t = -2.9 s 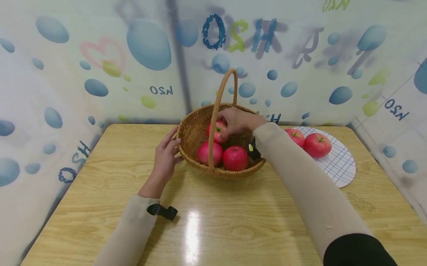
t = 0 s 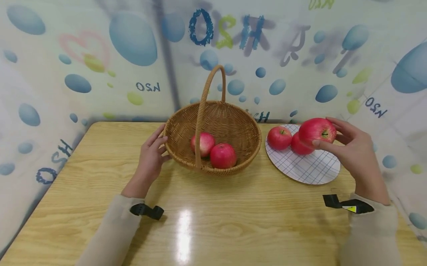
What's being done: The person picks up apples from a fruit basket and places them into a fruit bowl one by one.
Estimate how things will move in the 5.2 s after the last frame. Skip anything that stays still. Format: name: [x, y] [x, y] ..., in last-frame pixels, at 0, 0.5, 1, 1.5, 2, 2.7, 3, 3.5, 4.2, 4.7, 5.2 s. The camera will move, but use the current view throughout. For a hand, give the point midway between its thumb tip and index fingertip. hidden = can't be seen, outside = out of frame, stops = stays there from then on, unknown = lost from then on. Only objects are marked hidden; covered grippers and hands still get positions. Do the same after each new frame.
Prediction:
red apple: [317, 133] [337, 138] [339, 147] [331, 151] [329, 153] stops
right hand: [317, 127] [337, 131] [340, 140] [332, 144] [331, 145] [332, 145] [336, 143] [327, 131] [274, 129] [236, 137] [215, 138]

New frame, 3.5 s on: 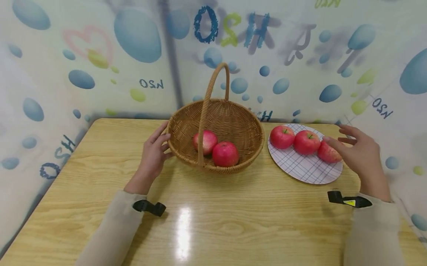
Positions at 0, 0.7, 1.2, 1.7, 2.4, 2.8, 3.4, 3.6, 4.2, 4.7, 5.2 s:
red apple: [225, 154] [225, 154] [225, 154] [225, 154] [224, 155] [225, 154] [232, 141] [242, 135] [258, 132] [266, 133] [276, 139]
right hand: [330, 131] [278, 128] [240, 135] [218, 136] [212, 146] [212, 150] [224, 135] [235, 129] [255, 126] [264, 128] [272, 135]

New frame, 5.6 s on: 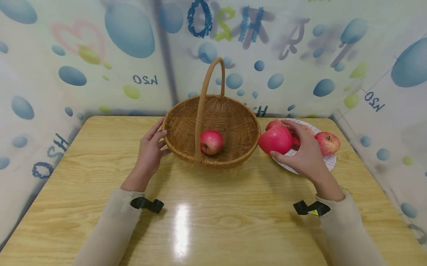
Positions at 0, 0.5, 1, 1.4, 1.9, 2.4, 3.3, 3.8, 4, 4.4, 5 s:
red apple: [276, 140] [283, 145] [284, 149] [285, 149] [287, 150] [287, 149] stops
right hand: [272, 137] [281, 144] [281, 148] [282, 149] [285, 148] [287, 149] [288, 141] [265, 135] [249, 131] [229, 132] [211, 139]

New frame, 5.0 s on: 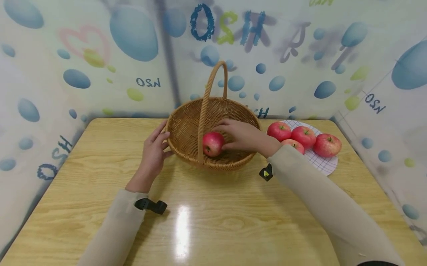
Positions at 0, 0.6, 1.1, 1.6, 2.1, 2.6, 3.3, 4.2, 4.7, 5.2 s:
red apple: [213, 144] [213, 145] [212, 144] [214, 143] [214, 135] [221, 125] [252, 123] [303, 135] [318, 143] [325, 149]
right hand: [213, 141] [205, 144] [205, 144] [205, 143] [207, 136] [216, 126] [249, 121] [302, 132] [319, 138] [326, 145]

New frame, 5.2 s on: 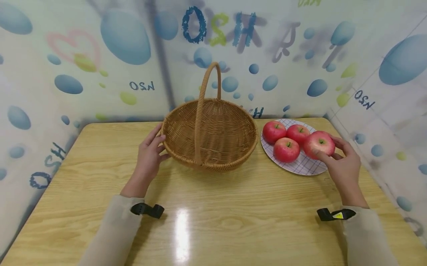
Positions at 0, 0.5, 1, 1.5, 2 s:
red apple: [319, 146] [314, 151] [313, 153] stops
right hand: [320, 142] [316, 147] stops

